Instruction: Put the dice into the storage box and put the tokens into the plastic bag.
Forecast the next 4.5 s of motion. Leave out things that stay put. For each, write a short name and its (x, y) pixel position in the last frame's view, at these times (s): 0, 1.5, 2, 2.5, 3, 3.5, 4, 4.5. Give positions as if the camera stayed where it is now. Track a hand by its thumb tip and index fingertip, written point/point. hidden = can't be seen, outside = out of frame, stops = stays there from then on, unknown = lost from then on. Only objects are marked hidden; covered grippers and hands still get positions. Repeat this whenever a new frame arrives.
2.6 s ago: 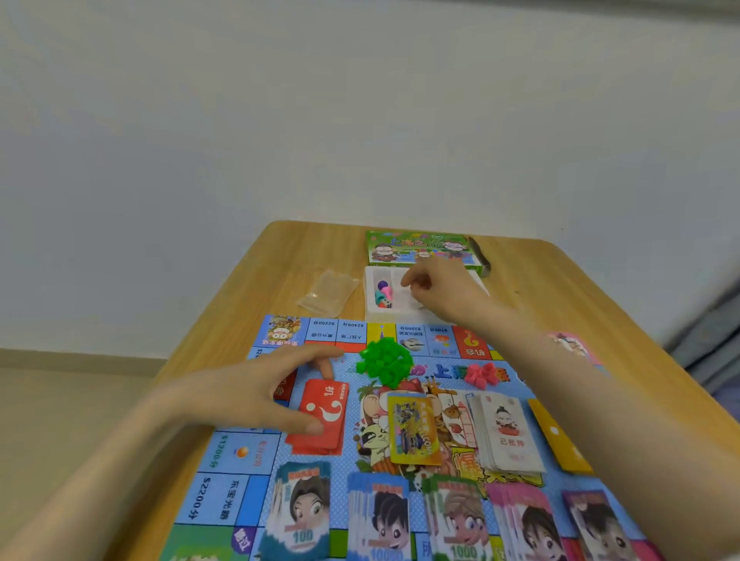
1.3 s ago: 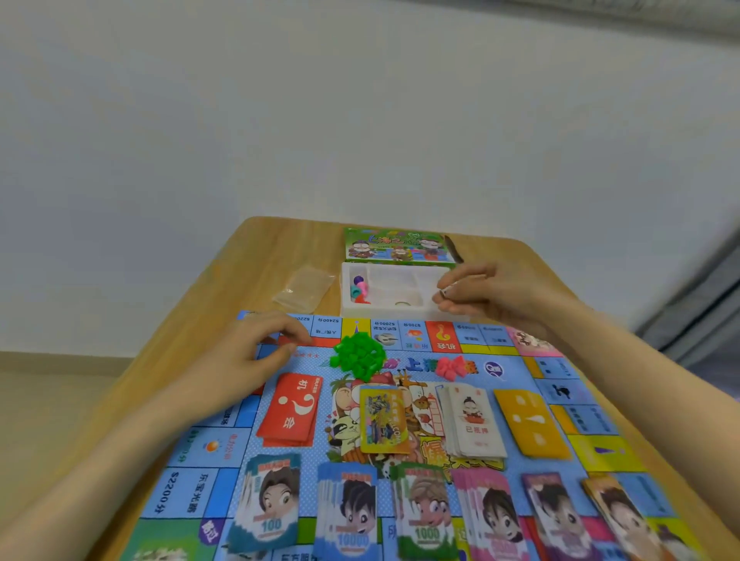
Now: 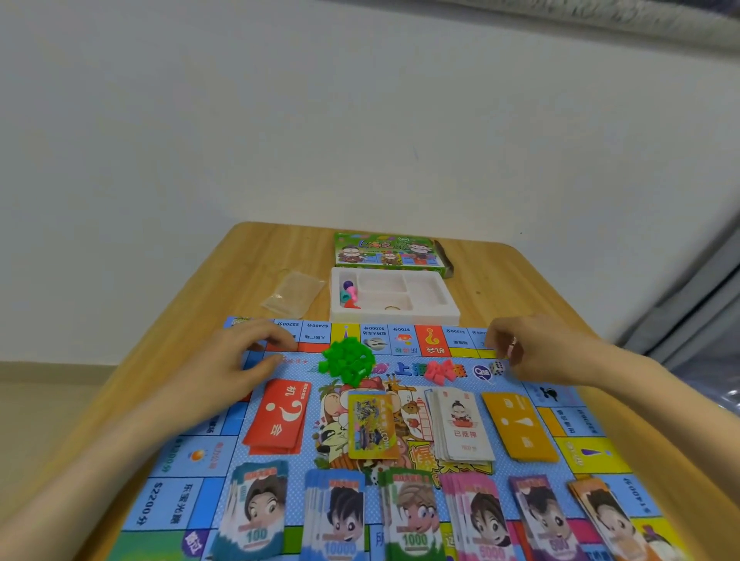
red pawn: (349, 304) (316, 295) (275, 348) stops
teal pawn: (345, 297) (345, 297) (345, 297) (347, 300) (348, 302) (344, 286) (295, 345) (286, 345)
left hand: (283, 357)/(296, 348) (257, 334)/(264, 333) (275, 353)/(276, 344) (284, 351)/(278, 343) (283, 351)/(279, 343) (283, 351)/(278, 343) stops
right hand: (504, 367)/(492, 355) (312, 307)/(300, 304) (278, 353)/(270, 334) (346, 273)/(324, 272) (361, 288)/(344, 296) (352, 288)/(349, 286) (296, 343)/(289, 343) (284, 347)/(283, 341)

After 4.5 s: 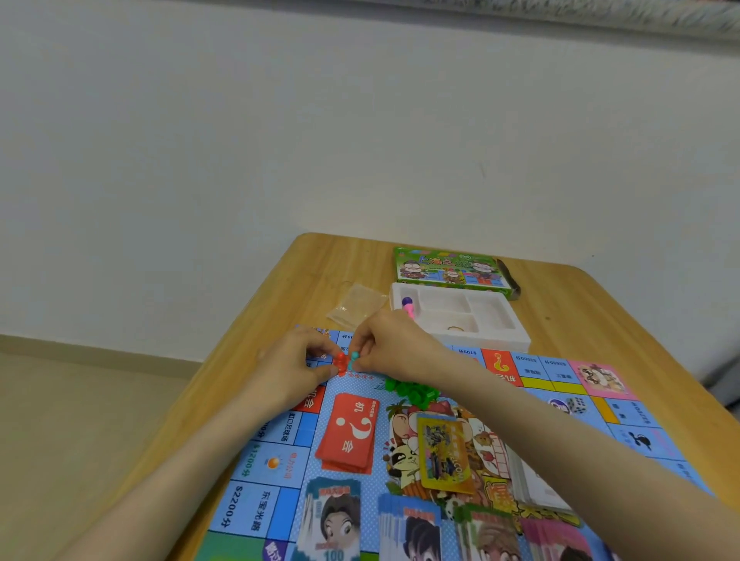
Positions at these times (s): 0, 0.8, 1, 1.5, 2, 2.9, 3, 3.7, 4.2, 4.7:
pink pawn: (410, 311) (408, 309) (409, 311) (408, 312) (406, 313) (347, 332) (341, 334) (340, 377) (340, 371) (339, 370)
purple pawn: (407, 302) (407, 302) (407, 302) (407, 302) (407, 302) (407, 302) (407, 302) (407, 302) (407, 308) (404, 283)
left hand: (343, 365)/(346, 357) (342, 367)/(341, 351) (342, 367)/(342, 351) (343, 366)/(341, 350) (344, 368)/(342, 352) (351, 341)/(350, 326) (352, 343)/(353, 329) (348, 382)/(343, 379) (348, 374)/(340, 352) (348, 371)/(345, 357)
right hand: (351, 361)/(349, 354) (410, 314)/(407, 310) (411, 316)/(409, 314) (410, 316)/(407, 311) (406, 315)/(400, 300) (343, 336)/(338, 326) (343, 333)/(335, 325) (433, 280)/(428, 286) (426, 303)/(401, 298) (403, 285)/(400, 285)

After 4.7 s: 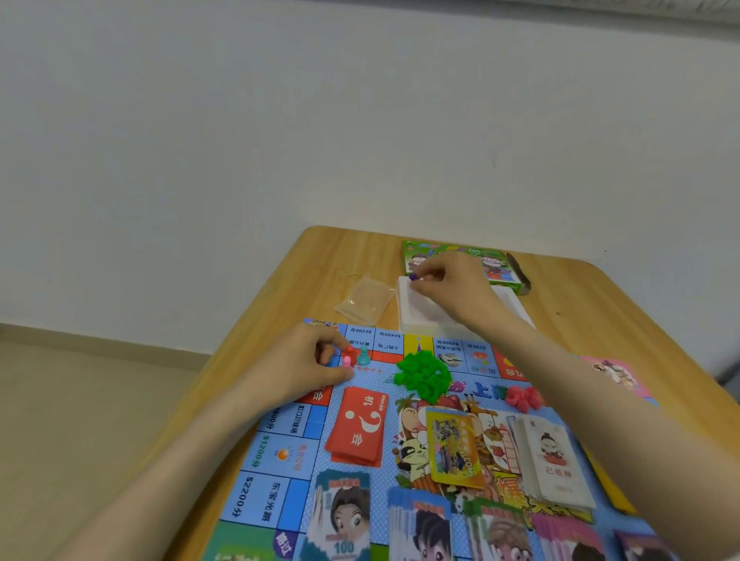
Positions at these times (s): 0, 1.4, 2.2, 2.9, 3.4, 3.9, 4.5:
purple pawn: (414, 276) (363, 364) stops
left hand: (357, 364)/(354, 350) (353, 363)/(354, 351) (297, 347)/(332, 342) (296, 343)/(324, 338) (301, 349)/(330, 337) (304, 347)/(332, 338) (309, 331)/(334, 346)
right hand: (412, 279)/(409, 279) (356, 369)/(360, 345) (673, 411)/(635, 399) (658, 432)/(633, 395) (664, 436)/(640, 403) (666, 428)/(644, 399) (670, 428)/(642, 401)

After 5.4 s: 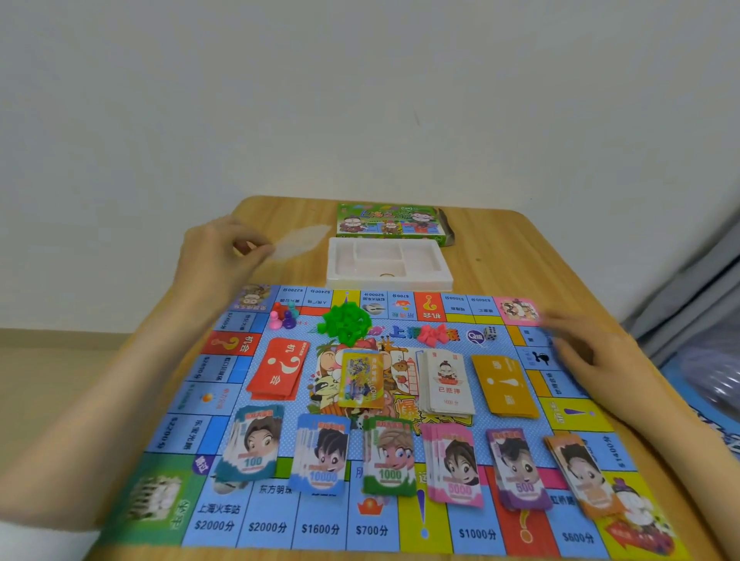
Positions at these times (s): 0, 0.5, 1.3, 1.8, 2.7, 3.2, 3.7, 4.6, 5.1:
clear plastic bag: (298, 242) (365, 312) (368, 310) (353, 297) (306, 254) (310, 257) (310, 261) (328, 276) (339, 290)
handful of green house tokens: (346, 324) (346, 324) (346, 324) (346, 324) (341, 315) (349, 315) (352, 315) (395, 246) (363, 213)
left hand: (269, 243)/(268, 244) (361, 297)/(360, 302) (391, 334)/(390, 278) (380, 314)/(377, 266) (320, 257)/(310, 228) (324, 263)/(314, 233) (324, 267)/(315, 237) (347, 284)/(337, 256) (363, 295)/(355, 263)
right hand: (551, 338)/(537, 324) (364, 303)/(390, 308) (389, 305)/(386, 285) (377, 285)/(385, 274) (328, 323)/(348, 295) (342, 305)/(351, 301) (353, 294)/(364, 304) (395, 191)/(389, 222) (359, 160)/(355, 198)

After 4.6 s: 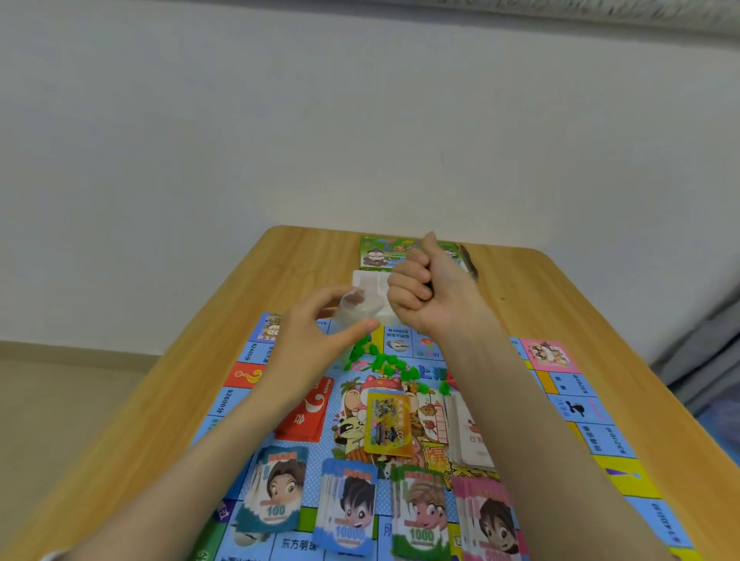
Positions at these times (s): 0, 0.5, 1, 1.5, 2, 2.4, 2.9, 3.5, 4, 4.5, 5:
clear plastic bag: (358, 312) (370, 328) (363, 329) (360, 328) (340, 305) (345, 310) (347, 315) (350, 320) (361, 330) stops
handful of green house tokens: (428, 286) (400, 253) (388, 248) (352, 363) (338, 343) (345, 350) (345, 354) (347, 357) (351, 360) hidden hidden
few green house tokens: hidden hidden hidden hidden (386, 367) (389, 359) (389, 355) (395, 341) (383, 282) (368, 296) (360, 296)
left hand: (380, 323)/(369, 293) (396, 335)/(387, 301) (392, 327)/(384, 298) (388, 326)/(380, 295) (364, 301)/(352, 275) (370, 307)/(360, 280) (372, 314)/(361, 286) (374, 319)/(362, 292) (393, 338)/(379, 303) (390, 332)/(378, 299) (391, 332)/(383, 295)
right hand: (428, 231)/(423, 262) (396, 202)/(393, 238) (386, 204)/(377, 239) (389, 204)/(379, 233) (386, 352)/(392, 326) (390, 365)/(381, 354) (391, 362)/(379, 351) (398, 352)/(390, 339) (382, 295)/(385, 279) (370, 307)/(367, 291) (374, 291)/(360, 284)

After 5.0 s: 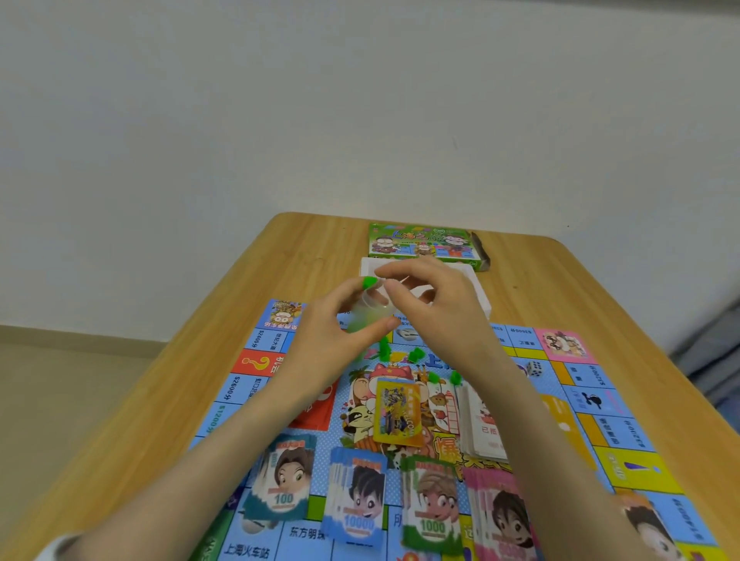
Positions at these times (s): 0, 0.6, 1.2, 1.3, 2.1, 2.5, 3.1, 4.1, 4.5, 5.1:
few green house tokens: (416, 355) (416, 355) (418, 350) (419, 346) (387, 281) (396, 285) hidden hidden hidden hidden
pair of green house tokens: (444, 378) (444, 378) (444, 378) (444, 378) (444, 378) (444, 378) (444, 378) (431, 371) (421, 317) (389, 280)
left hand: (402, 320)/(395, 282) (396, 317)/(378, 262) (391, 313)/(378, 274) (393, 314)/(379, 277) (401, 323)/(388, 285) (401, 324)/(390, 289) (397, 320)/(385, 281) (394, 318)/(382, 279) (398, 324)/(387, 284) (402, 329)/(393, 289)
right hand: (385, 277)/(371, 270) (436, 302)/(422, 295) (416, 357)/(408, 350) (416, 349)/(408, 345) (387, 276)/(384, 262) (378, 286)/(370, 249) (433, 365)/(432, 352) (442, 357)/(425, 357) (434, 318)/(414, 312) (391, 285)/(388, 273)

